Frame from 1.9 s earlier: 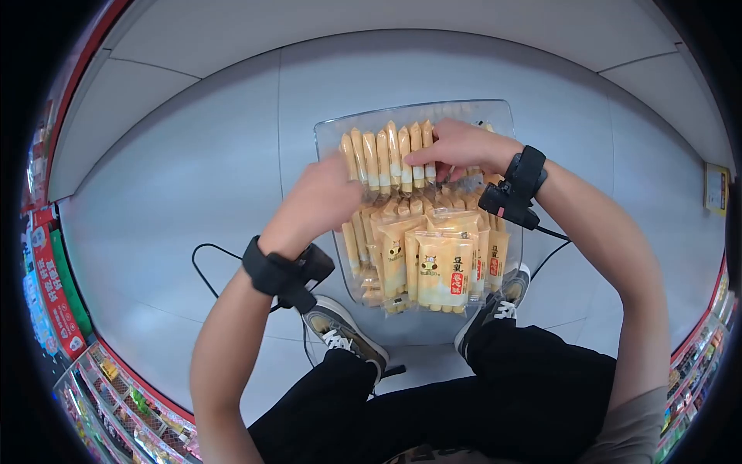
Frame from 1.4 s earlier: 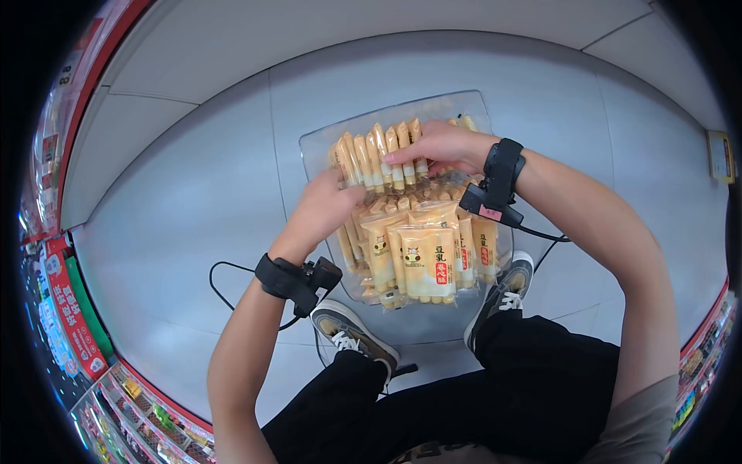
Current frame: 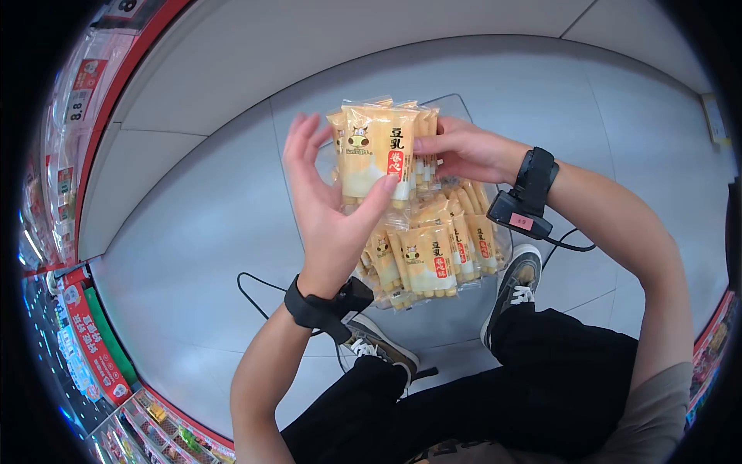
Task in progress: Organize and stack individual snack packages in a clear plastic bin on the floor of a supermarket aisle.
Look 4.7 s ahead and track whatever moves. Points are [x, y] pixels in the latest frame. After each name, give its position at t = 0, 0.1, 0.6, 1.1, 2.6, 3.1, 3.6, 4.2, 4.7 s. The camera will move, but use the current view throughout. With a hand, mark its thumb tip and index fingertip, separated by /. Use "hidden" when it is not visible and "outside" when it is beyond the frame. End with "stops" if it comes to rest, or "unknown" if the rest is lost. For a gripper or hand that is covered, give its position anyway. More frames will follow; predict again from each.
bunch of yellow snack packs: [385, 151] [379, 150] [378, 159] [382, 164] [350, 186] [387, 216] [396, 271] [386, 271] [385, 271]
left hand: [386, 170]/[319, 116] [383, 169]/[319, 114] [391, 189]/[365, 150] [364, 203]/[359, 156] [286, 214]/[327, 175] [311, 235]/[357, 205] [366, 290]/[370, 256] [374, 282]/[351, 243] [354, 282]/[323, 245]
right hand: [404, 139]/[389, 137] [405, 136]/[386, 131] [392, 178]/[409, 100] [404, 177]/[402, 114] [394, 191]/[381, 140] [422, 216]/[426, 176] [446, 268]/[462, 226] [493, 248]/[488, 205] [495, 241]/[509, 201]

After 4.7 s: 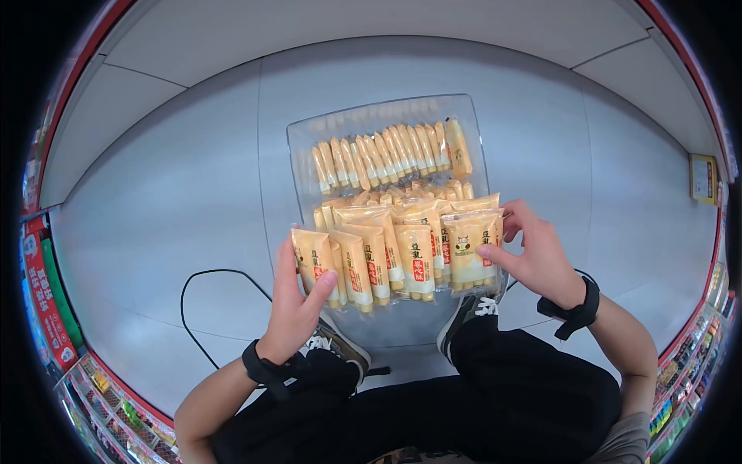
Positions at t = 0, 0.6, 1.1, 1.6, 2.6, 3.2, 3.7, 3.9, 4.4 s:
yellow soy milk roll pack: [458, 147] [458, 147] [458, 147] [458, 147] [457, 159] [457, 155] [434, 132] [388, 139] [302, 128]
left hand: [325, 271]/[295, 226] [338, 284]/[309, 240] [319, 265]/[305, 236] [346, 277]/[305, 224] [319, 164]/[326, 161] [321, 155]/[340, 146] [360, 144]/[365, 124] [380, 139]/[382, 109] [287, 123]/[288, 94]
right hand: [481, 250]/[500, 212] [480, 246]/[493, 222] [482, 245]/[494, 221] [485, 236]/[496, 220] [474, 168]/[458, 146] [467, 150]/[455, 137] [461, 107]/[452, 102] [417, 110]/[406, 105] [322, 99]/[331, 87]

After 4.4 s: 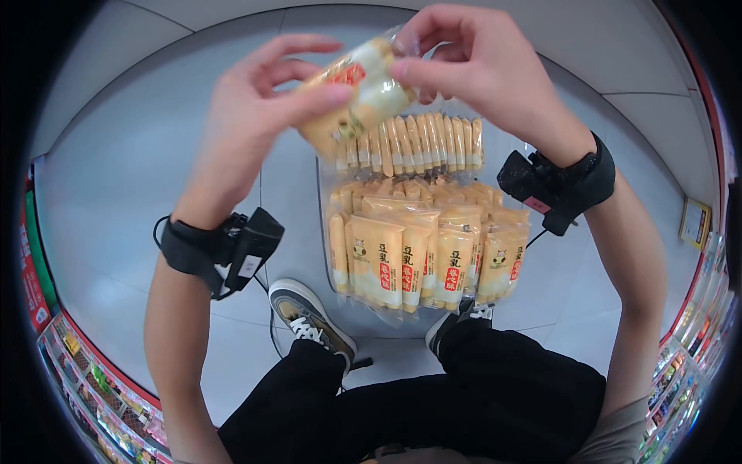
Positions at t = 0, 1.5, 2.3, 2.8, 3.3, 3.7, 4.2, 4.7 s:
yellow soy milk roll pack: [351, 97] [298, 209] [302, 203] [311, 203] [285, 188] [266, 177] hidden hidden
left hand: [344, 88]/[340, 52] [283, 219]/[307, 185] [288, 204]/[321, 166] [298, 204]/[323, 172] [332, 176]/[346, 157] [349, 166]/[367, 151] [345, 166]/[348, 161] [342, 165]/[338, 167]
right hand: [393, 69]/[401, 57] [400, 165]/[368, 153] [433, 151]/[388, 140] [426, 152]/[382, 142] [431, 153]/[386, 143] [433, 149]/[398, 139] [401, 174]/[405, 169] [403, 136]/[398, 130]

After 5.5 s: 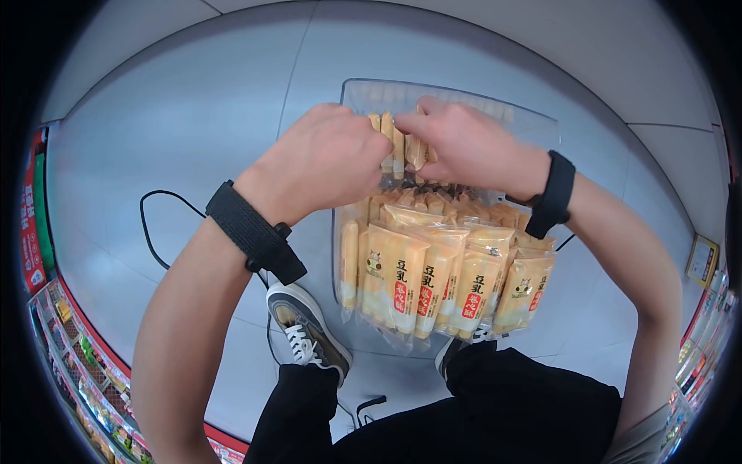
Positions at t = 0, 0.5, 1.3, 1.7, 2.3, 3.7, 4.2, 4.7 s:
left hand: [355, 159]/[368, 155] [357, 157]/[371, 152] [372, 150]/[393, 148] [372, 149]/[399, 157] [389, 146]/[436, 147] [404, 136]/[444, 144] [424, 141]/[463, 147] [426, 147]/[474, 148]
right hand: [417, 163]/[415, 138] [416, 149]/[418, 135] [470, 172]/[419, 154] [478, 179]/[431, 154] [486, 189]/[461, 158] [512, 175]/[475, 152] [517, 172]/[484, 151] [516, 179]/[509, 164]

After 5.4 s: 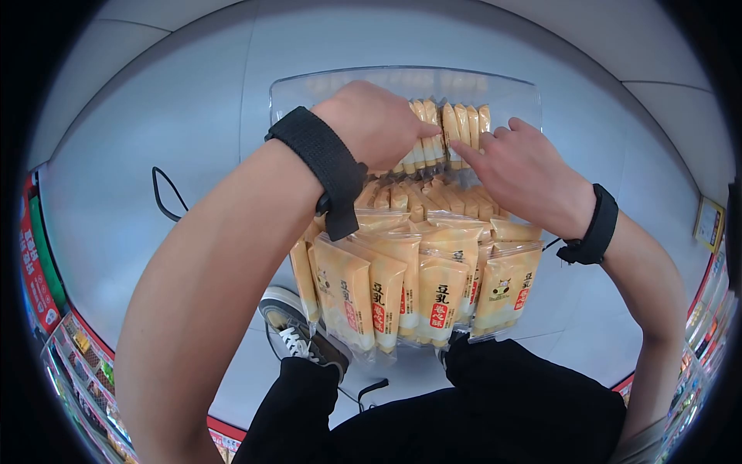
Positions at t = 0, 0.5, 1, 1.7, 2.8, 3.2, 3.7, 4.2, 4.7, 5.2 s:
yellow soy milk roll pack: hidden hidden hidden hidden hidden [374, 173] [388, 238] [215, 243] [239, 308] [273, 355]
yellow soy milk roll pack: hidden hidden hidden hidden hidden hidden hidden [334, 374] [319, 333] [331, 434]
left hand: [378, 132]/[431, 130] [369, 134]/[427, 130] [395, 133]/[456, 125] [403, 136]/[461, 130] [424, 145]/[478, 147] [418, 109]/[401, 110] [354, 169]/[361, 83] [152, 273]/[215, 151] [283, 337]/[248, 251] [367, 380]/[275, 248]
right hand: [488, 168]/[480, 156] [489, 141]/[471, 131] [501, 157]/[492, 143] [517, 172]/[506, 160] [530, 183]/[517, 166] [537, 172]/[524, 165] [393, 290]/[358, 197] [430, 284]/[434, 268] [339, 277]/[366, 261] [298, 343]/[330, 320]

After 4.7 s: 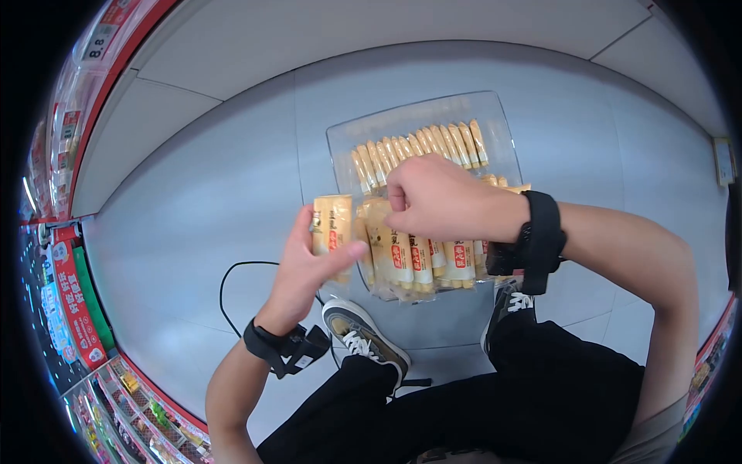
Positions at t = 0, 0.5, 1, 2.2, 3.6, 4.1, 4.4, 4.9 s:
yellow soy milk roll pack: [333, 234] [359, 219] [338, 230] [333, 162] [359, 151] [358, 144] [368, 150] [354, 156]
yellow soy milk roll pack: [385, 241] [388, 207] [357, 225] [355, 155] [368, 146] [367, 149] [376, 148] [364, 152]
yellow soy milk roll pack: hidden hidden [402, 238] [376, 155] [384, 148] [380, 148] [391, 149] [375, 148]
yellow soy milk roll pack: hidden hidden hidden [398, 142] [395, 148] [389, 143] [398, 143] [384, 140]
left hand: [362, 241]/[339, 207] [411, 231]/[365, 165] [377, 241]/[352, 195] [391, 160]/[369, 131] [376, 163]/[378, 145] [367, 159]/[365, 136] [375, 167]/[373, 149] [362, 181]/[360, 159]
right hand: [397, 218]/[413, 211] [376, 183]/[390, 194] [411, 244]/[427, 213] [364, 116]/[380, 119] [379, 148]/[394, 164] [380, 161]/[396, 149] [388, 169]/[404, 168] [374, 152]/[388, 163]

